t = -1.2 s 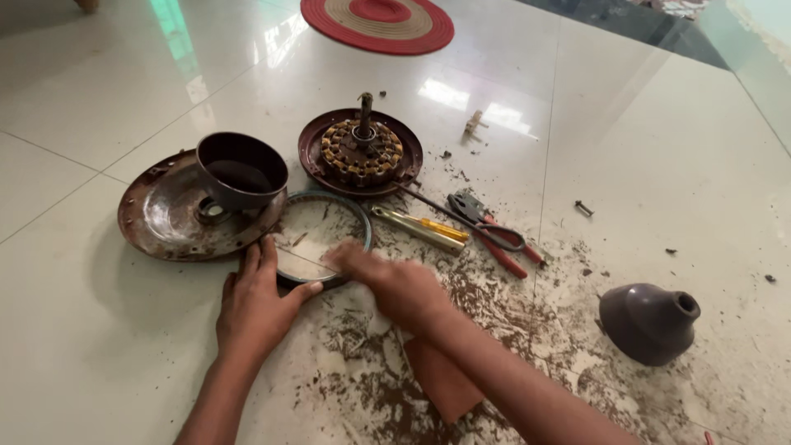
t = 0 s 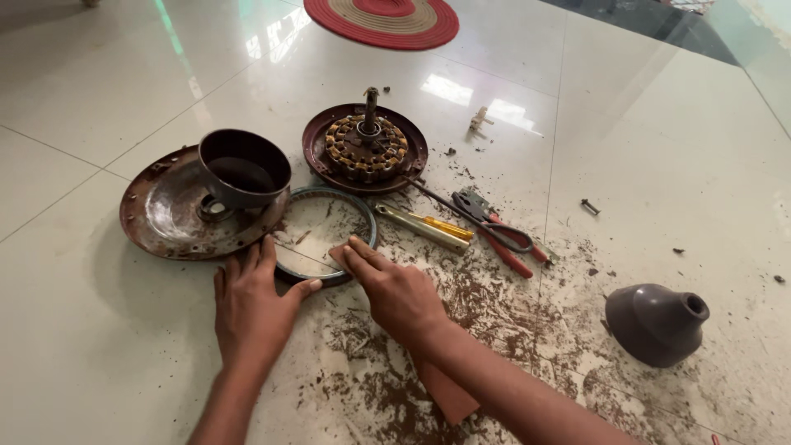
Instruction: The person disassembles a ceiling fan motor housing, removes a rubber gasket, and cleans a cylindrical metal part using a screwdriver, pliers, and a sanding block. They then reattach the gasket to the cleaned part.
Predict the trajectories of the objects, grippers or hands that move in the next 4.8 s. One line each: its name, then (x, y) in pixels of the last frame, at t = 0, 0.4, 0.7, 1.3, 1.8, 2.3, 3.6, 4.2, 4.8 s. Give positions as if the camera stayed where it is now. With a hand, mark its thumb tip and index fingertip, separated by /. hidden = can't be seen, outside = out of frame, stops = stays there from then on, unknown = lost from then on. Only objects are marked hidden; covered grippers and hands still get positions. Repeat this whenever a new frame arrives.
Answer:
grey metal ring: (323, 236) (325, 233) (326, 232) (328, 234) (329, 233) (329, 231) (341, 237) (350, 239) (332, 259)
small sandpaper piece: (339, 255) (326, 261) (313, 277) (339, 256) (358, 240) (354, 242) (328, 263) (370, 254) (334, 284)
left hand: (321, 282)/(263, 233) (307, 269)/(268, 245) (287, 265)/(261, 235) (289, 265)/(264, 231) (294, 264)/(267, 230) (292, 260)/(266, 226) (309, 258)/(274, 225) (299, 248)/(281, 231) (281, 265)/(265, 230)
right hand: (378, 270)/(345, 245) (360, 298)/(333, 259) (368, 289)/(327, 264) (382, 276)/(329, 257) (402, 272)/(348, 251) (379, 273)/(334, 255) (350, 291)/(329, 264) (403, 271)/(361, 252) (358, 297)/(332, 282)

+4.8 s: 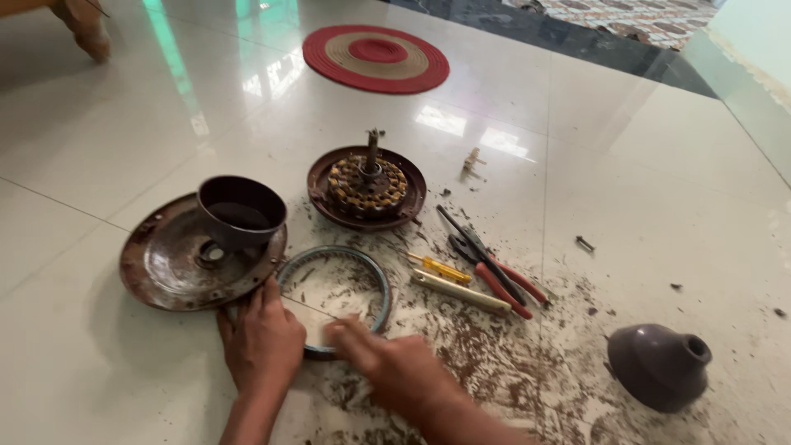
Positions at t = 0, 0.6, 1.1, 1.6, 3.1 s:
grey metal ring: (332, 300) (337, 301) (344, 309) (300, 286) (198, 285)
small sandpaper piece: (335, 330) (348, 326) (364, 317) (432, 269) (422, 270)
fan motor stator in brown housing: (367, 187) (367, 187) (367, 187) (367, 187) (323, 245)
round brown motor cover plate: (199, 252) (199, 252) (199, 252) (166, 241) (127, 220)
dark brown canopy cup: (241, 211) (241, 211) (241, 211) (205, 218) (79, 225)
left hand: (281, 308)/(265, 274) (299, 309)/(264, 277) (284, 292)/(286, 272) (249, 301)/(241, 282) (277, 274)/(269, 284)
right hand: (359, 340)/(332, 326) (360, 346)/(348, 321) (403, 328)/(370, 316) (444, 285)/(447, 272) (335, 204)/(323, 183)

